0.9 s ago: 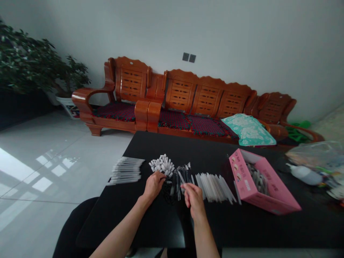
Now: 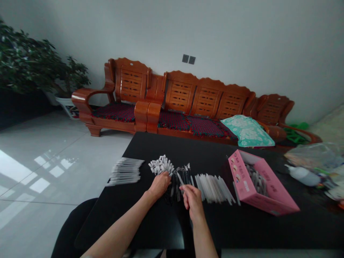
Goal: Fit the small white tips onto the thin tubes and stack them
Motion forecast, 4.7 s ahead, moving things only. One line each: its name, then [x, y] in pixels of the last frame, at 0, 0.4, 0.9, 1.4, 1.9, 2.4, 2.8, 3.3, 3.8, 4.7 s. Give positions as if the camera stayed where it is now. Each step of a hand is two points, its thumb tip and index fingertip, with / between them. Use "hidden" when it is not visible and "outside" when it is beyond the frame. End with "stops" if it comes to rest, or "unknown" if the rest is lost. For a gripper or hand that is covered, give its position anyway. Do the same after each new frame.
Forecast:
translucent pen tube: [182, 184] [182, 185] [180, 187] [165, 188] [166, 188] [167, 186] [165, 186] [163, 187] hidden hidden
small white pen tip: hidden hidden [163, 168] [157, 174] [160, 177] [161, 177] [159, 177] hidden hidden hidden
left hand: [170, 182]/[170, 185] [170, 182]/[171, 183] [163, 171]/[164, 168] [157, 173]/[157, 170] [159, 175]/[160, 173] [161, 174]/[162, 174] [159, 175]/[161, 174] [152, 184]/[158, 183] [123, 173]/[127, 171] [142, 173]/[144, 167]
right hand: [183, 184]/[181, 188] [183, 185]/[181, 189] [180, 187]/[178, 192] [167, 190]/[165, 198] [167, 190]/[164, 197] [170, 186]/[166, 193] [168, 186]/[165, 193] [171, 184]/[169, 193] [180, 188]/[176, 193] [195, 186]/[195, 187]

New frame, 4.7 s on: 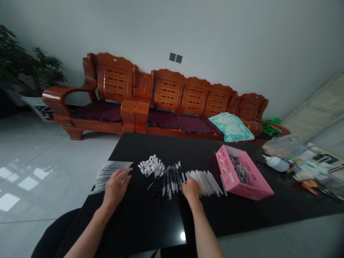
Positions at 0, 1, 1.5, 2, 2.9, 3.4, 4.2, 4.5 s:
translucent pen tube: [184, 180] [178, 184] [186, 173] [182, 174] [168, 177] [160, 181] [170, 181] [170, 180]
left hand: [130, 176]/[133, 169] [148, 183]/[151, 181] [155, 192]/[157, 191] [155, 190]/[157, 190] [160, 177]/[159, 175] [155, 179]/[154, 176] [145, 176]/[149, 172] [148, 173]/[152, 168]
right hand: [186, 183]/[186, 184] [177, 182]/[178, 182] [185, 172]/[185, 173] [182, 173]/[183, 174] [166, 175]/[166, 176] [165, 182]/[162, 173] [174, 182]/[169, 180] [173, 182]/[169, 180]

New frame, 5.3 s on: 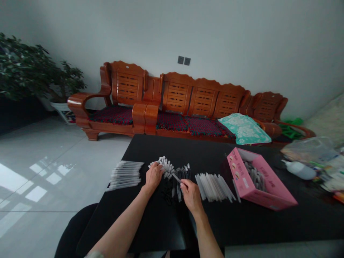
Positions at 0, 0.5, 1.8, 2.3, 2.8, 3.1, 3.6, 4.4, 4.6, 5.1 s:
translucent pen tube: [180, 181] [180, 182] [179, 184] [175, 185] [171, 182] stops
left hand: [163, 170]/[164, 167] [161, 170]/[162, 170] [166, 182]/[167, 181] [159, 178]/[160, 173] [160, 176]/[160, 174] [160, 176]/[160, 174] [162, 178]/[163, 176] [160, 175]/[161, 179] [162, 178]/[163, 175] [161, 176]/[162, 173]
right hand: [183, 183]/[179, 181] [183, 184]/[179, 182] [182, 186]/[177, 184] [177, 185]/[172, 183] [175, 184]/[169, 182] [174, 185]/[168, 184] [175, 185]/[170, 187] stops

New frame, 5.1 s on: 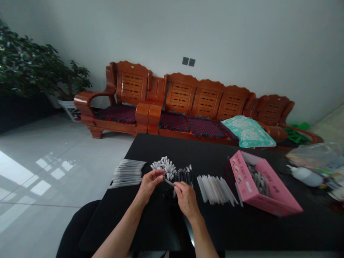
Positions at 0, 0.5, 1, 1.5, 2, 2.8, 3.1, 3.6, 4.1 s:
translucent pen tube: [172, 184] [172, 185] [172, 183] [181, 184] [187, 182] [185, 182] [182, 182] stops
left hand: [164, 176]/[164, 173] [163, 175]/[163, 177] [163, 174]/[164, 174] [157, 172]/[159, 171] [159, 178]/[161, 176] [162, 175]/[161, 175] [163, 176]/[163, 176] [167, 177]/[167, 175] [167, 176]/[169, 175]
right hand: [177, 186]/[172, 187] [177, 186]/[172, 188] [177, 185]/[172, 187] [181, 180]/[178, 181] [188, 180]/[187, 179] [187, 182]/[187, 181] [184, 182]/[183, 180] [182, 181]/[181, 180] [182, 180]/[180, 178]

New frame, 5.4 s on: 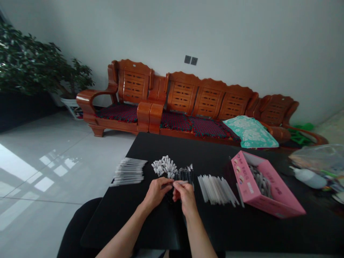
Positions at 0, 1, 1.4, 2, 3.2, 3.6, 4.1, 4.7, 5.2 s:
translucent pen tube: hidden hidden [201, 187] [191, 187] [189, 182] [194, 173] [195, 174] [186, 176] [177, 181]
left hand: [173, 187]/[174, 181] [130, 175]/[132, 172] [152, 180]/[155, 177] [161, 184]/[164, 183] [173, 178]/[173, 180] [169, 186]/[169, 187] [170, 188]/[171, 190] [173, 183]/[173, 186] [163, 171]/[168, 165]

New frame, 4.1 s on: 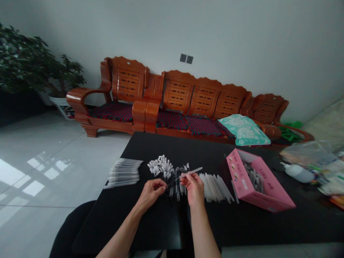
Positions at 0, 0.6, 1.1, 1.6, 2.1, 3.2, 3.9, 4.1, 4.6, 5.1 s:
translucent pen tube: [191, 173] [182, 175] [173, 180] [184, 179] [186, 181] [184, 182] [182, 178] stops
left hand: [166, 187]/[167, 189] [169, 183]/[170, 186] [159, 170]/[164, 165] [156, 174]/[155, 170] [161, 182]/[163, 181] [165, 181]/[165, 181] [166, 178]/[166, 177] [166, 178]/[166, 177] [165, 177]/[165, 174] [164, 178]/[165, 174]
right hand: [187, 174]/[188, 174] [179, 177]/[181, 176] [169, 181]/[170, 180] [182, 180]/[182, 178] [184, 182]/[184, 180] [182, 182]/[182, 181] [178, 178]/[179, 177] stops

